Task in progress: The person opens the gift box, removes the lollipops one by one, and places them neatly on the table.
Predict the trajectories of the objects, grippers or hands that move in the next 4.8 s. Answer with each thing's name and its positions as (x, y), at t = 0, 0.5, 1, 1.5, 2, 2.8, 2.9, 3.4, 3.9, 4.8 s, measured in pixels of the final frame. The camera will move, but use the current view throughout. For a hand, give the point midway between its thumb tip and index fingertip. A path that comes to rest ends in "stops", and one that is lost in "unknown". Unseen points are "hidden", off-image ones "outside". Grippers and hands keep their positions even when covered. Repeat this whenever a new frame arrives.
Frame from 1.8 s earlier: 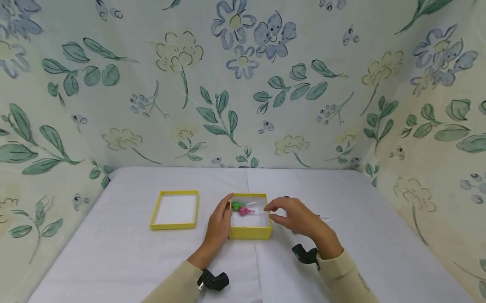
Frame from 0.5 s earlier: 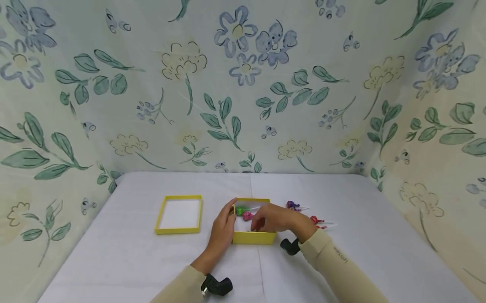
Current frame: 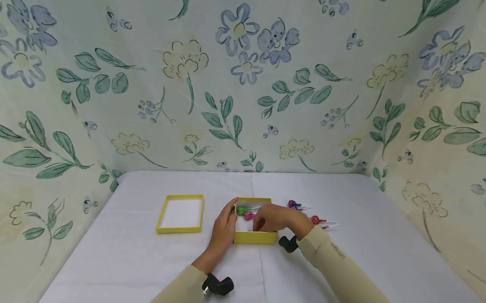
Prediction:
red lollipop: hidden hidden (251, 227) (249, 227) (249, 226) (254, 206) (256, 205) (276, 197) (296, 193) (312, 198)
right hand: (260, 235) (254, 234) (254, 233) (252, 231) (251, 228) (257, 207) (259, 205) (278, 199) (300, 195) (316, 199)

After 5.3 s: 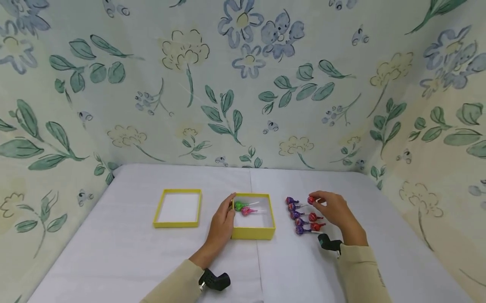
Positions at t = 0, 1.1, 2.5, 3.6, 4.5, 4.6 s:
red lollipop: (312, 200) (310, 210) stops
right hand: (315, 201) (314, 209) (310, 203) (274, 200) (249, 207) (248, 209)

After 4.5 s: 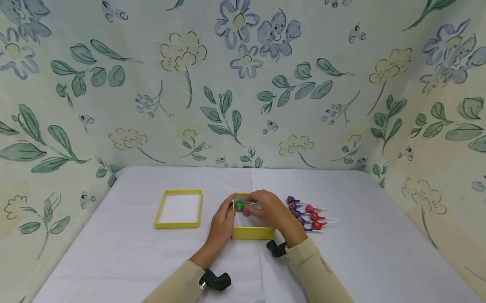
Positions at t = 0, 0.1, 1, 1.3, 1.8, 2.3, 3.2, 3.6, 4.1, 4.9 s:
pink lollipop: (246, 212) (246, 212) (247, 211) (247, 211) (247, 212) (247, 213) (247, 216) (247, 215) (245, 204) (270, 187)
right hand: (249, 206) (248, 208) (248, 212) (249, 214) (250, 214) (250, 215) (250, 218) (250, 216) (247, 206) (273, 188)

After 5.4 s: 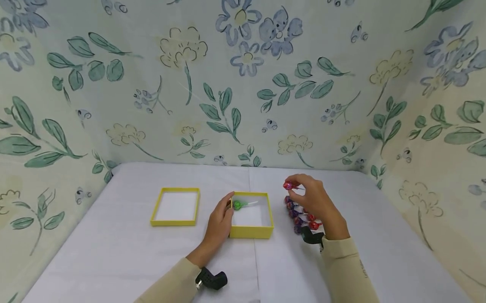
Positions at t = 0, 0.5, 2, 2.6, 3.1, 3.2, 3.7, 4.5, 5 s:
pink lollipop: (288, 185) (299, 190) (306, 198) stops
right hand: (291, 188) (302, 193) (309, 199) (309, 199) (308, 196) (309, 196) (302, 191) (269, 192) (247, 196)

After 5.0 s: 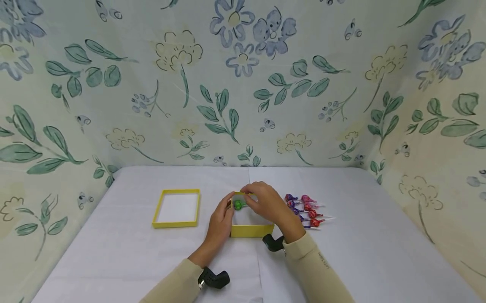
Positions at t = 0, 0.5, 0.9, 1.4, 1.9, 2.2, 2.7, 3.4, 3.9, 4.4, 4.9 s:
green lollipop: (238, 205) (238, 205) (239, 205) (238, 207) (238, 209) (237, 211) (238, 212) (238, 210) (239, 204) (245, 198) (272, 183)
right hand: (246, 196) (243, 204) (243, 208) (242, 208) (243, 211) (242, 213) (241, 213) (239, 213) (239, 208) (247, 199) (273, 185)

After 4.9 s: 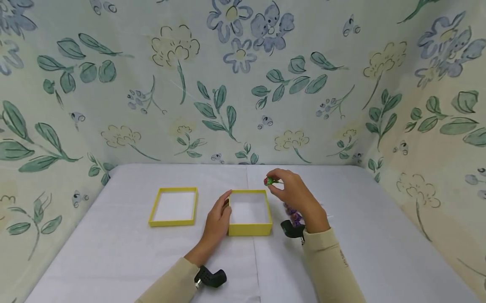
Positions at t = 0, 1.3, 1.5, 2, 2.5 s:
green lollipop: (270, 181) (304, 181) (303, 183) (301, 187) (298, 191)
right hand: (271, 183) (306, 182) (306, 183) (305, 185) (304, 188)

